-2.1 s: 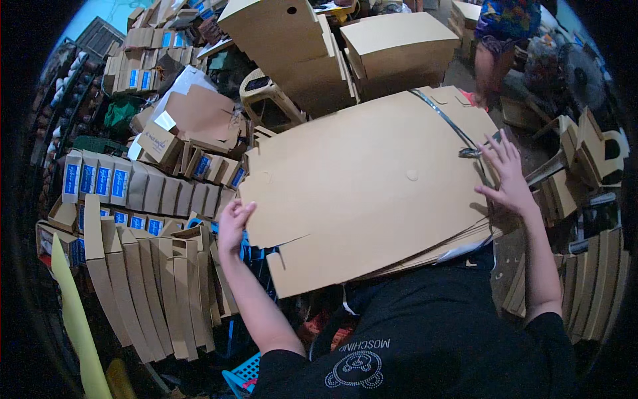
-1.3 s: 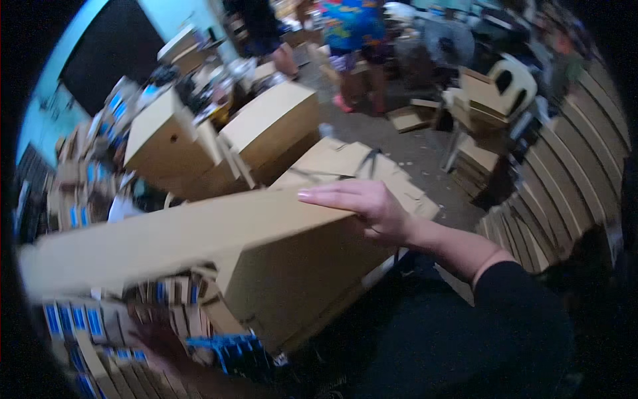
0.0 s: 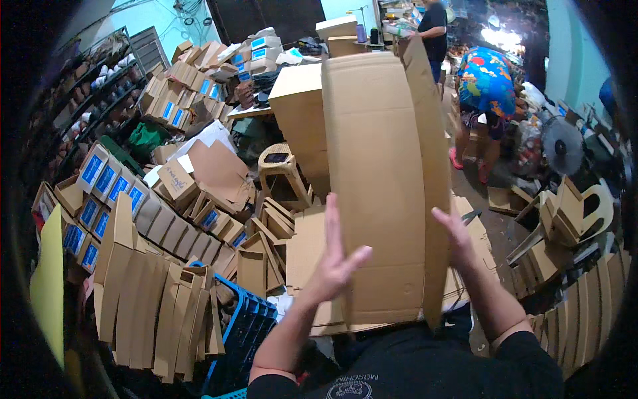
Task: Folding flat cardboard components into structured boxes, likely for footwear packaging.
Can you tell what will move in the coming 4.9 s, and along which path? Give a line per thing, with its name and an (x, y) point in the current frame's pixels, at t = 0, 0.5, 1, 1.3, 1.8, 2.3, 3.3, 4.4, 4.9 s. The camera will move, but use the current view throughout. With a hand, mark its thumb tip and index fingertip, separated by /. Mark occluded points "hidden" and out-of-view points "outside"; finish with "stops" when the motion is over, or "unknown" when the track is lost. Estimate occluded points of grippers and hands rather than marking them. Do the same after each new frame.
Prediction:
brown cardboard shoe box blank: (384, 190) (348, 166) (348, 117) (322, 113) (326, 134) (317, 149) (300, 152) (294, 165) (298, 163)
left hand: (359, 243)/(330, 200) (220, 154)/(242, 131) (249, 139)/(214, 88) (203, 154)/(213, 86) (232, 138)/(246, 54) (255, 150)/(264, 71) (265, 210)/(263, 103) (268, 246)/(253, 116) (267, 255)/(247, 110)
right hand: (436, 209)/(433, 182) (486, 176)/(461, 133) (480, 77)/(469, 51) (454, 60)/(450, 21) (445, 83)/(417, 45) (473, 88)/(467, 72) (451, 143)/(442, 121) (431, 178)/(408, 171) (437, 174)/(416, 160)

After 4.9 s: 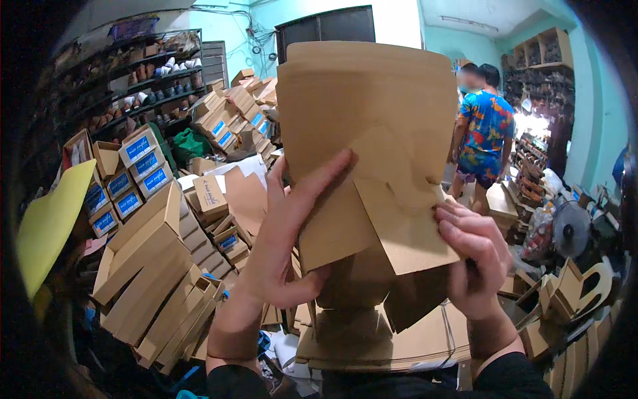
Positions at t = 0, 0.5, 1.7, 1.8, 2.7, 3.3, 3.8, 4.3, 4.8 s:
brown cardboard shoe box blank: (367, 209) (367, 212) (334, 206) (338, 202) (395, 320) stops
left hand: (319, 273)/(341, 163) (331, 287)/(327, 156) (279, 234)/(214, 163) (258, 243)/(213, 179) (342, 279)/(337, 272) (340, 280)/(336, 263) (347, 291)/(348, 264) (343, 270)/(342, 266) (333, 312)/(322, 288)
right hand: (455, 235)/(444, 222) (444, 245)/(437, 243) (420, 246)/(421, 228) (438, 217)/(436, 203) (410, 346)/(414, 318) (404, 346)/(413, 323) stops

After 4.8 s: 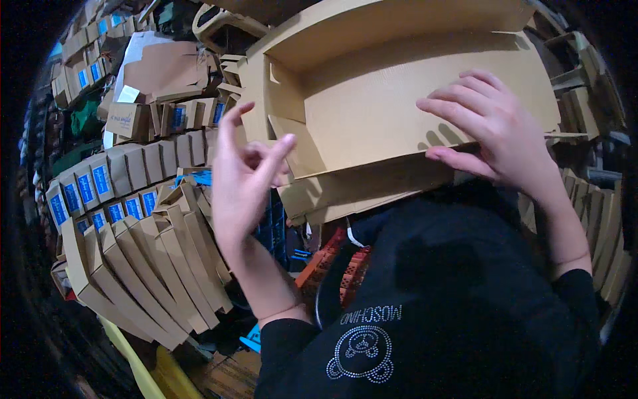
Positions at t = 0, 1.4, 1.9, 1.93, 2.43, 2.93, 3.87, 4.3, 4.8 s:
brown cardboard shoe box blank: (399, 100) (393, 100) (394, 98) (393, 98) (394, 98) (396, 97) (389, 88) (381, 90) (385, 92)
left hand: (284, 139)/(249, 110) (284, 138)/(251, 97) (276, 141)/(238, 105) (276, 140)/(238, 105) (288, 146)/(255, 96) (278, 141)/(255, 118) (273, 120)/(271, 128) (272, 121)/(274, 124) (274, 123)/(268, 125)
right hand: (435, 152)/(437, 106) (420, 155)/(426, 115) (420, 157)/(427, 115) (420, 156)/(426, 115) (420, 157)/(425, 115) (424, 155)/(424, 114) (310, 131)/(313, 112) (306, 129)/(296, 117) (339, 134)/(340, 124)

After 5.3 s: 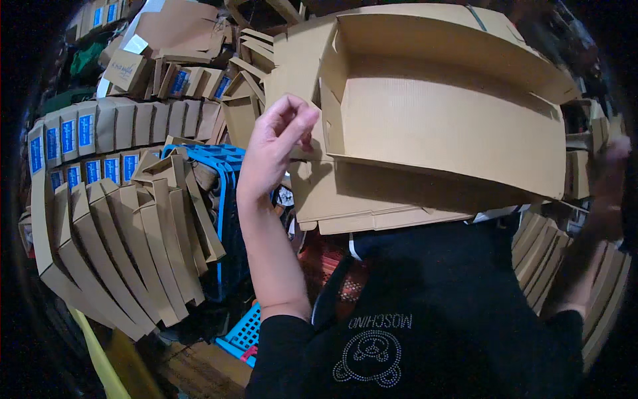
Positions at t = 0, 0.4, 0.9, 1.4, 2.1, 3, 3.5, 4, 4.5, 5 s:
brown cardboard shoe box blank: (429, 115) (423, 105) (412, 110) (419, 119) (387, 131) (432, 143) (424, 142) (408, 150) (413, 137) (412, 126)
left hand: (315, 106)/(309, 113) (292, 105)/(257, 95) (262, 112)/(230, 108) (281, 112)/(217, 87) (242, 126)/(215, 92) (240, 60)/(238, 53) (248, 53)/(250, 45) (260, 62)/(241, 56) (231, 36)/(239, 37) (230, 69)/(227, 48)

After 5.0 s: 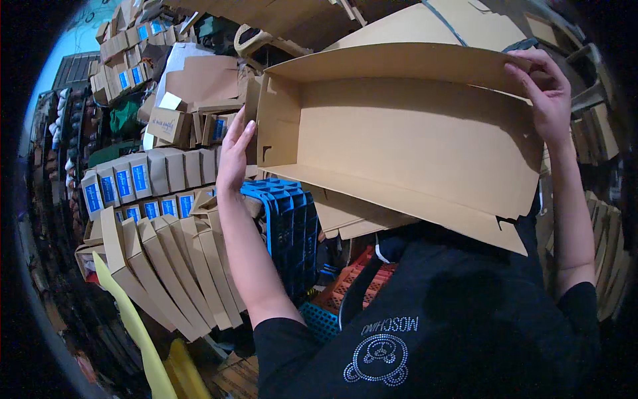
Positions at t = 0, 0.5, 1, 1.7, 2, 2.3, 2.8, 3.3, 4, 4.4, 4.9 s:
brown cardboard shoe box blank: (399, 135) (397, 134) (402, 136) (402, 138) (404, 142) (404, 142) (403, 141) (404, 141) (402, 147) stops
left hand: (253, 122)/(248, 105) (260, 120)/(255, 104) (269, 117)/(259, 97) (288, 79)/(282, 80) (284, 86)/(273, 79) (283, 81)/(275, 81) (281, 78)/(282, 87) (283, 85)/(273, 92) (281, 88)/(275, 93) (276, 83)/(271, 86) (271, 89)/(263, 84)
right hand: (512, 69)/(511, 54) (506, 66)/(504, 51) (507, 69)/(505, 59) (504, 86)/(498, 71) (503, 90)/(496, 74) (504, 90)/(496, 75) (507, 90)/(498, 76) (506, 91)/(498, 75) (508, 94)/(497, 79) (507, 97)/(495, 82) (506, 99)/(496, 82)

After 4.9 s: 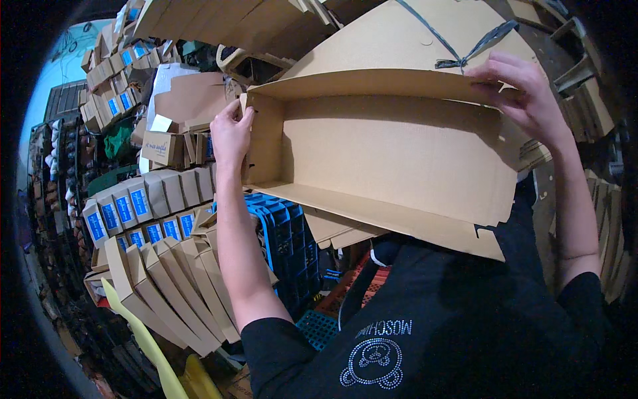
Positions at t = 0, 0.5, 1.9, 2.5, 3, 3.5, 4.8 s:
brown cardboard shoe box blank: (382, 154) (383, 154) (377, 156) (376, 150) (377, 143) (377, 145) (368, 147)
left hand: (252, 107)/(244, 102) (257, 108)/(245, 102) (256, 164)/(240, 122) (254, 160)/(242, 124) (254, 165)/(242, 124) (251, 168)/(239, 127) (248, 139)/(247, 138)
right hand: (487, 91)/(474, 75) (486, 96)/(476, 80) (482, 95)/(479, 84) (371, 164)/(344, 152) (291, 174)/(269, 168) (291, 177)/(273, 164) (264, 106)/(243, 102)

